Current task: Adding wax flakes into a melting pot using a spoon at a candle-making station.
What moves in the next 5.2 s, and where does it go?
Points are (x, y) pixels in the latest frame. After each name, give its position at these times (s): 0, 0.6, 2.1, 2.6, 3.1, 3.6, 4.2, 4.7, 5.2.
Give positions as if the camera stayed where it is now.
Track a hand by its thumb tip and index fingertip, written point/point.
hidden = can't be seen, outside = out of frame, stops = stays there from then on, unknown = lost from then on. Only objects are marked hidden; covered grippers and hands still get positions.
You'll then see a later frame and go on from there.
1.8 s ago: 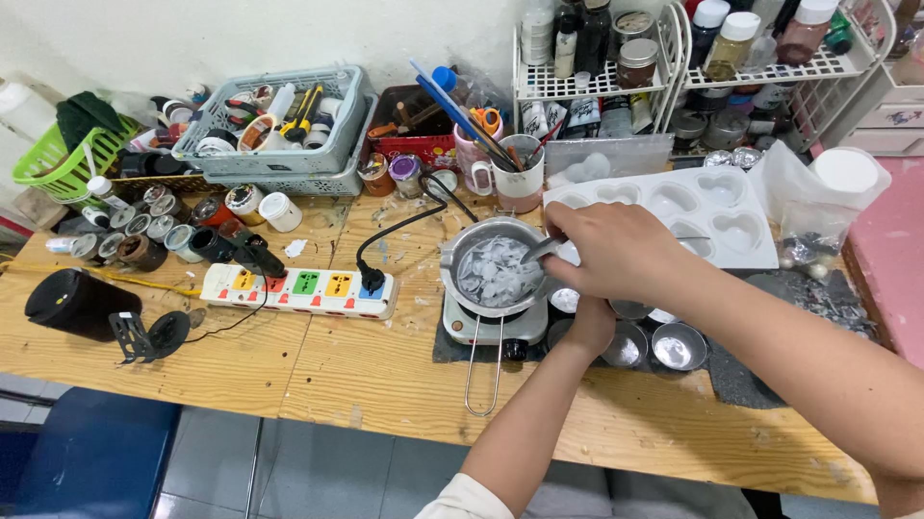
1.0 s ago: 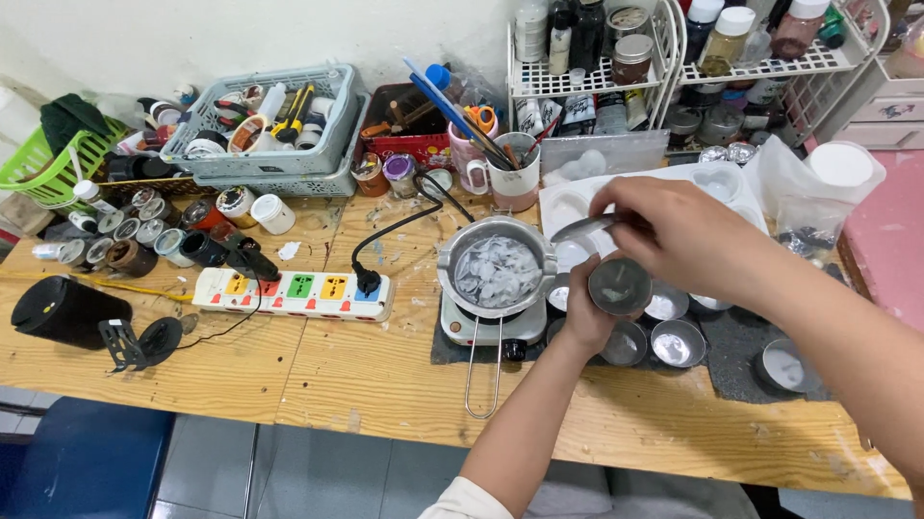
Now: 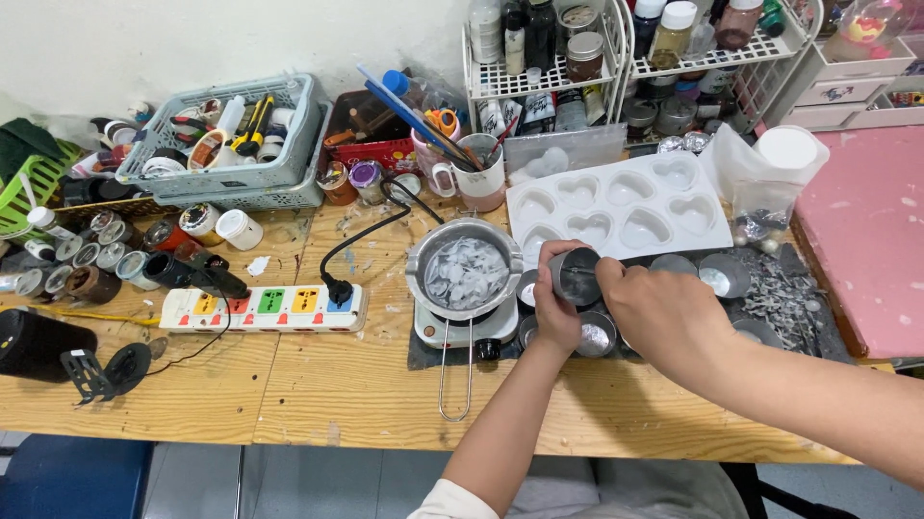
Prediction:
metal spoon: (595, 272) (595, 281) hidden (678, 322) (505, 225) (568, 238) (616, 256) (600, 254) (611, 261)
small round metal tin: (577, 277) (584, 278) (594, 291) (590, 274) stops
left hand: (539, 264)/(575, 252) (543, 271)/(581, 252) (584, 260)/(615, 274) (558, 246)/(591, 256) (582, 261)/(596, 261) (552, 251)/(594, 252) (553, 248)/(591, 252) (548, 250)/(583, 247) (561, 267)/(589, 246)
right hand: (633, 297)/(632, 285) (634, 301)/(635, 295) (623, 318)/(621, 306) (597, 286)/(614, 308) (493, 252)/(527, 222) (577, 248)/(588, 235) (652, 281)/(654, 270) (645, 276)/(644, 265) (635, 281)/(649, 277)

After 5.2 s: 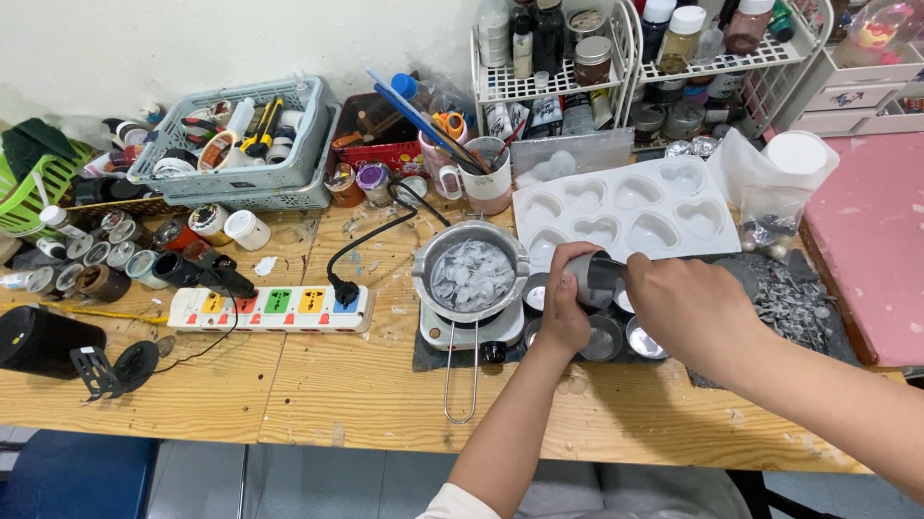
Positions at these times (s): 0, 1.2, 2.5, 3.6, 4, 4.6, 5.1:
metal spoon: (618, 267) (620, 274) hidden (632, 287) (655, 288) (631, 276) (625, 284)
small round metal tin: (593, 278) (599, 282) (602, 293) (611, 302) (614, 298) (614, 276) (613, 293)
left hand: (567, 273)/(595, 252) (568, 256)/(608, 264) (586, 262)/(610, 287) (590, 268)/(628, 278) (592, 265)/(627, 292) (584, 260)/(606, 252) (588, 270)/(617, 273)
right hand: (641, 287)/(655, 283) (664, 294)/(656, 280) (648, 305)/(652, 304) (641, 297)/(653, 296) (635, 295)/(658, 312) (664, 293)/(662, 278) (663, 304)/(659, 294)

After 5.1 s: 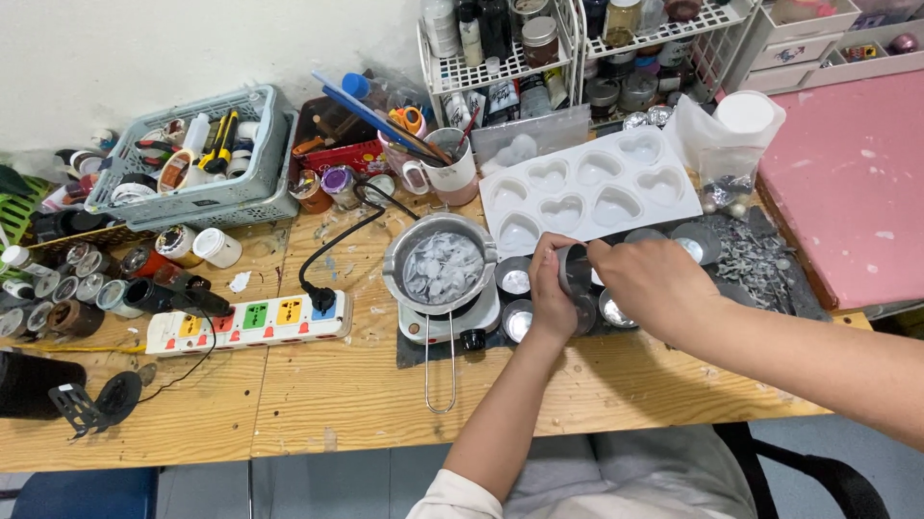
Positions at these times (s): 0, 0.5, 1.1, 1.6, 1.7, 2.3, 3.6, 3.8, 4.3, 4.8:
metal spoon: (585, 259) (590, 264) (590, 256) (473, 245) (470, 249) (598, 230) (690, 264) (684, 269) (671, 275) (663, 279)
small round metal tin: (575, 270) (577, 275) (567, 266) (565, 265) (564, 265) (562, 264) (654, 270) (645, 277) (638, 284) (627, 292)
left hand: (548, 250)/(577, 250) (552, 245)/(586, 257) (538, 238)/(572, 252) (556, 245)/(568, 251) (558, 244)/(567, 250) (530, 235)/(569, 246) (509, 352)/(488, 354) (481, 349)/(466, 363) (491, 354)/(470, 363) (492, 356)/(469, 366)
right hand: (622, 274)/(618, 266) (614, 273)/(625, 265) (591, 267)/(599, 273) (459, 267)/(508, 240) (457, 269)/(504, 244) (615, 243)/(611, 209) (670, 271)/(672, 278) (668, 276)/(670, 273) (658, 283)/(662, 286) (650, 287)/(654, 285)

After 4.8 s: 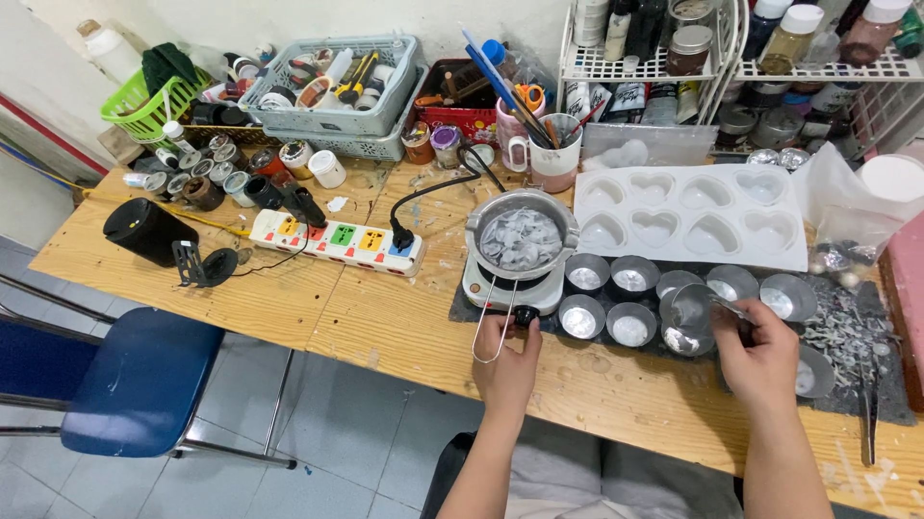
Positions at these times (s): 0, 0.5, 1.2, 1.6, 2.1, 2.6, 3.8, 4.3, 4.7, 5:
metal spoon: (733, 310) (725, 307) (693, 263) (648, 263) hidden hidden (723, 338) (562, 202) (589, 197) (648, 249)
small round metal tin: (690, 311) (686, 302) (652, 264) (639, 264) (638, 277) (638, 287) (641, 270) (632, 276) (628, 263) (631, 263)
left hand: (537, 325)/(513, 327) (625, 318)/(635, 305) (623, 231)/(653, 252) (613, 234)/(649, 255) (619, 253)/(648, 264) (633, 248)/(656, 273) (620, 237)/(654, 262) (608, 239)/(636, 251) (601, 234)/(641, 248) (604, 227)/(642, 261)
right hand: (717, 313)/(721, 313) (712, 311)/(714, 310) (717, 282)/(714, 258) (693, 284)/(694, 272) (685, 300)/(685, 293) (673, 300)/(676, 303) (639, 281)/(654, 311) (552, 219)/(586, 220) (606, 204)/(620, 196) (694, 267)/(693, 254)

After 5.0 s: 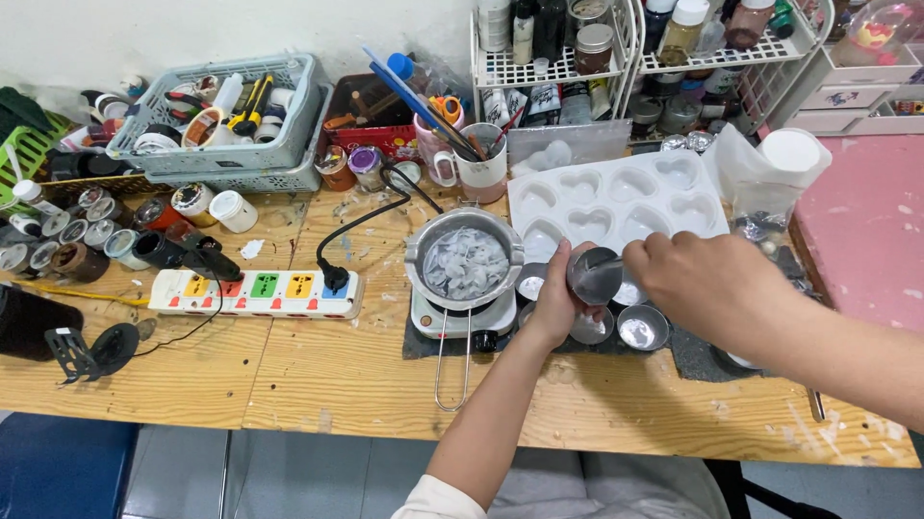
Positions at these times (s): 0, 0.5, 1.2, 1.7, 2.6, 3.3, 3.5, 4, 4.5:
metal spoon: (615, 262) (619, 268) (625, 274) (632, 280) hidden (634, 288) (632, 264) (576, 379) (592, 349)
small round metal tin: (595, 275) (608, 295) (617, 302) (609, 295) (610, 296) (604, 280) (595, 267) (601, 261) (556, 331)
left hand: (562, 241)/(606, 271) (594, 262)/(617, 284) (601, 265)/(634, 284) (592, 258)/(618, 289) (601, 267)/(620, 284) (582, 249)/(617, 269) (565, 239)/(600, 251) (568, 238)/(606, 246) (553, 367)/(530, 284)
right hand: (665, 277)/(661, 263) (652, 296)/(654, 288) (665, 288)/(650, 279) (687, 290)/(672, 272) (662, 309)/(657, 300) (615, 296)/(624, 299) (634, 282)/(644, 290) (580, 393)/(572, 370) (582, 360)/(584, 334)

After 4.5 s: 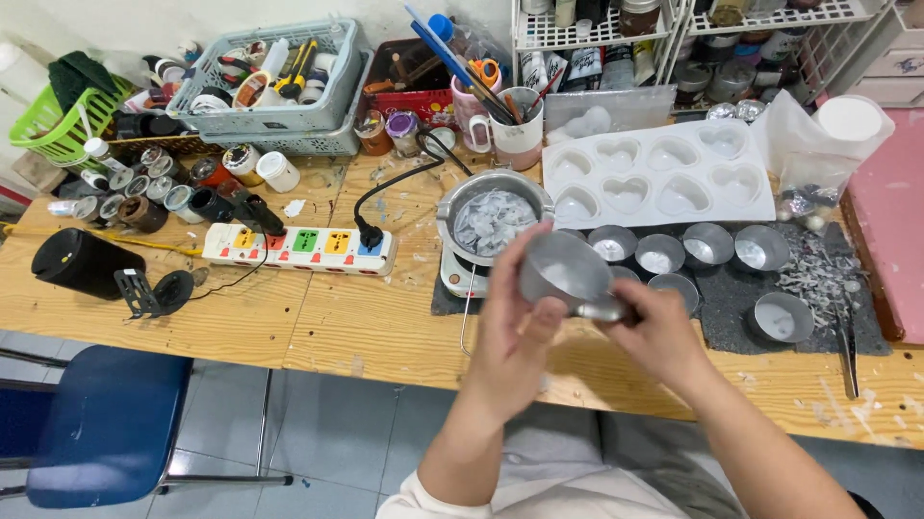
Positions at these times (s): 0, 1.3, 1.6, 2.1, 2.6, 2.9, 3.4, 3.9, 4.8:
metal spoon: (609, 308) (540, 206) (610, 256) (553, 201) (645, 209) (759, 274) (826, 293) (842, 308) (748, 255)
small round metal tin: (564, 272) (481, 238) (553, 259) (491, 228) (568, 228) (723, 286) (750, 283) (681, 292) (681, 292)
small round metal tin: (781, 319) (781, 319) (781, 319) (781, 319) (781, 319) (781, 319) (781, 319) (805, 315) (678, 227)
left hand: (558, 303)/(542, 229) (500, 270)/(444, 219) (554, 293)/(533, 229) (493, 266)/(486, 201) (573, 270)/(550, 196) (720, 327)/(713, 253) (728, 318)/(730, 283) (744, 330)/(751, 295) (651, 190)/(689, 205)
right hand: (598, 319)/(602, 294) (526, 233)/(524, 201) (582, 264)/(585, 235) (529, 229)/(526, 213) (621, 229)/(612, 215) (743, 290)/(743, 269) (811, 302)/(820, 285) (837, 326)/(846, 305) (748, 278)/(743, 263)

